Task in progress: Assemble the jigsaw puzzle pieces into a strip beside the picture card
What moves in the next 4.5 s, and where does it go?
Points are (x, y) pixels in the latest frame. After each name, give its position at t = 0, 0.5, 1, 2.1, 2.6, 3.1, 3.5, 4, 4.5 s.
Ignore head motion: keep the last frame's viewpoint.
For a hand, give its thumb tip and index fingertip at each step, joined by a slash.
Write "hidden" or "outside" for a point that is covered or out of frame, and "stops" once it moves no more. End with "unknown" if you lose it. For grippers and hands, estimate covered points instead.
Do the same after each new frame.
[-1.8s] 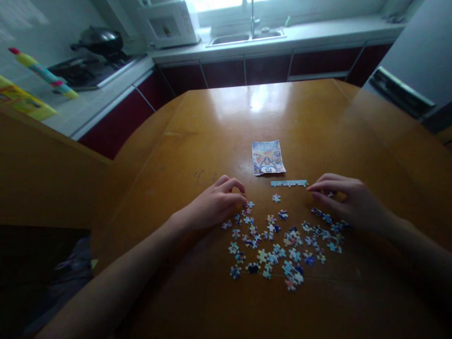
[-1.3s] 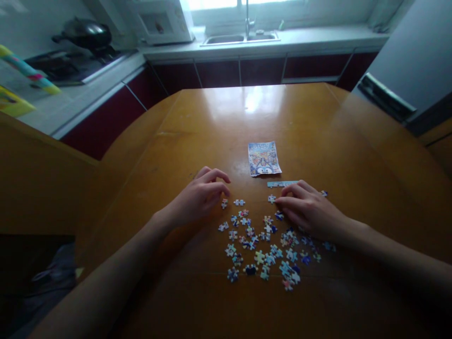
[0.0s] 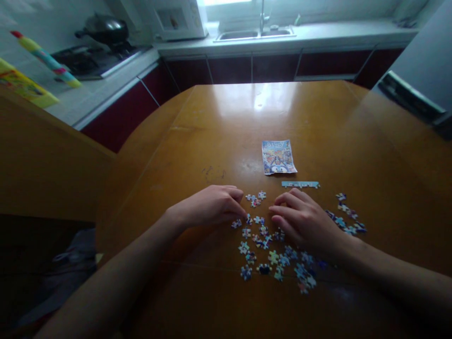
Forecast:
left hand: (242, 218)/(245, 222) (237, 224)/(238, 229) (239, 212)/(238, 215) (246, 234)/(249, 233) (242, 218)/(247, 214) (234, 218)/(241, 214) (236, 232)/(234, 238) (241, 245)/(241, 246) (242, 249)/(243, 244)
right hand: (275, 218)/(271, 219) (268, 237)/(261, 231) (273, 224)/(264, 219) (278, 221)/(270, 224) (272, 245)/(264, 248) (272, 238)/(263, 238) (280, 218)/(278, 227) (284, 216)/(285, 228) (280, 226)/(286, 239)

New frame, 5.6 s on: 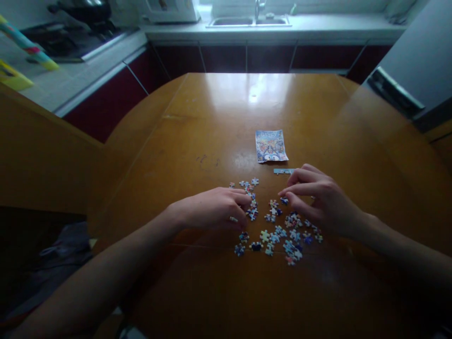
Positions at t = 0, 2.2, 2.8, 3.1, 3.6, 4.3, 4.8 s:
dark navy puzzle piece: (256, 246) hidden hidden hidden hidden (274, 220) (251, 241)
left hand: (244, 228)/(243, 234) (254, 234)/(255, 239) (255, 218)/(251, 222) (253, 236)/(257, 236) (258, 225)/(251, 233) (273, 228)/(273, 219) (254, 238)/(255, 244)
right hand: (286, 197)/(285, 206) (278, 234)/(281, 244) (280, 228)/(281, 237) (278, 229)/(281, 239) (276, 230)/(273, 234) (277, 228)/(277, 234) (288, 211)/(289, 224)

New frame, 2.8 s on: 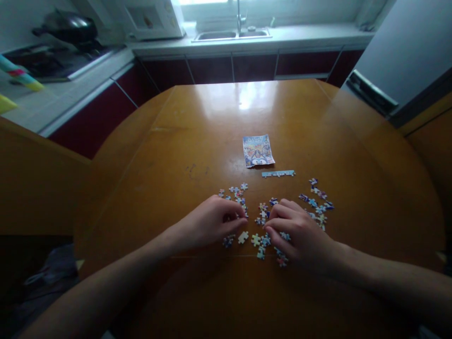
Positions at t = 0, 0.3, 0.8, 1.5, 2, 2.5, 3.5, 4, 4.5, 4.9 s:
dark navy puzzle piece: hidden hidden hidden (261, 223) (241, 246) stops
left hand: (244, 223)/(242, 227) (243, 241)/(248, 240) (247, 230)/(241, 238) (260, 231)/(259, 222) (244, 244)/(245, 249) (245, 236)/(240, 235) (252, 230)/(259, 224) (250, 220)/(257, 213) (249, 216)/(256, 212) (255, 255)/(255, 245)
right hand: (268, 230)/(271, 239) (267, 232)/(271, 242) (265, 233)/(263, 237) (264, 230)/(266, 237) (274, 214)/(277, 226) (276, 228)/(266, 234) (282, 212)/(267, 211) (277, 219)/(262, 217) (275, 255)/(268, 260) (278, 216)/(271, 223)

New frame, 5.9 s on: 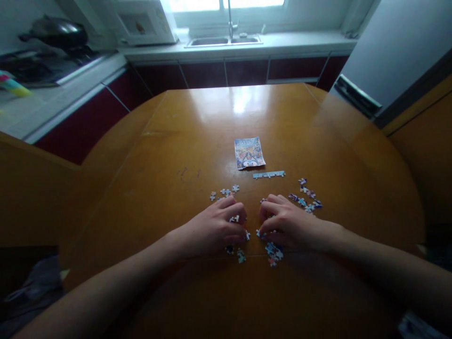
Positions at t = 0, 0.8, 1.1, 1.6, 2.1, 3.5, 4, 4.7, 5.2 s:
light blue puzzle piece: (259, 233) (249, 235) (249, 237) (246, 242) (235, 240) stops
left hand: (246, 240)/(244, 241) (241, 225)/(243, 225) (243, 237)/(253, 233) (244, 240)/(250, 240) (245, 240)/(247, 241) (249, 220)/(247, 213) (248, 223)/(250, 215) (247, 222)/(246, 221) (248, 222)/(246, 220)
right hand: (264, 238)/(263, 240) (263, 245)/(256, 243) (270, 214)/(266, 217) (293, 213)/(289, 218) (291, 216)/(291, 223) (253, 222)/(254, 216) (256, 222)/(256, 221) (259, 225)/(257, 221) (259, 225)/(258, 220)

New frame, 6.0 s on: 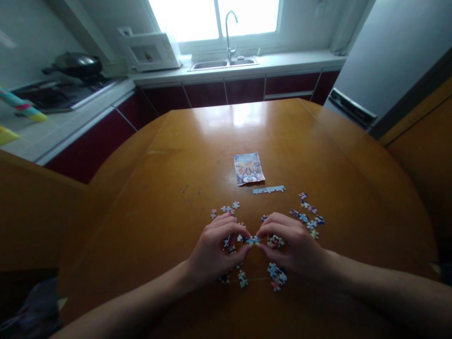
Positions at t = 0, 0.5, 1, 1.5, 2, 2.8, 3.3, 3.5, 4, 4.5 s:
sky blue puzzle piece: (253, 240) (254, 239) (257, 231) (258, 236) (259, 232) (260, 227) (260, 226) (260, 227) (261, 228) (268, 205)
left hand: (248, 240)/(248, 241) (249, 241)/(249, 239) (246, 238)/(245, 236) (235, 224)/(239, 227) (233, 222)/(237, 225) (234, 224)/(238, 227) (235, 224)/(239, 228) (235, 224)/(240, 227) (237, 224)/(242, 227) (241, 212)/(249, 209)
right hand: (263, 245)/(260, 243) (262, 242)/(260, 239) (266, 235)/(264, 233) (268, 239)/(264, 238) (268, 234)/(266, 234) (268, 230)/(267, 229) (269, 230)/(268, 229) (269, 230)/(267, 230) (269, 231)/(267, 230) (273, 209)/(273, 210)

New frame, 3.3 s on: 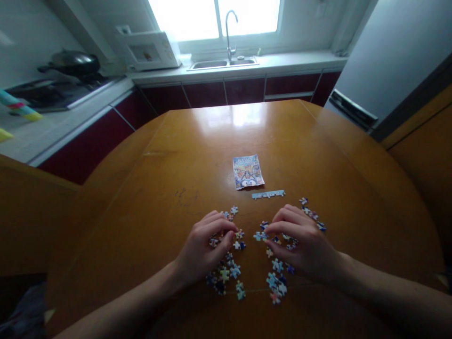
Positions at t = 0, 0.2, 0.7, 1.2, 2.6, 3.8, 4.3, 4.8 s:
sky blue puzzle piece: (260, 235) (260, 236) (260, 237) (268, 211) (262, 202) (251, 232) (253, 262) (253, 262)
left hand: (233, 232)/(238, 236) (233, 232)/(238, 236) (235, 232)/(240, 235) (239, 220)/(248, 216) (253, 216)/(262, 208) (250, 235)/(249, 234) (243, 246)/(247, 248) (238, 240)/(239, 243)
right hand: (269, 239)/(268, 238) (269, 239)/(267, 239) (269, 240)/(267, 239) (273, 215)/(273, 216) (269, 210)/(265, 209) (289, 191)/(287, 197) (299, 217)/(295, 217) (286, 267)/(292, 276)

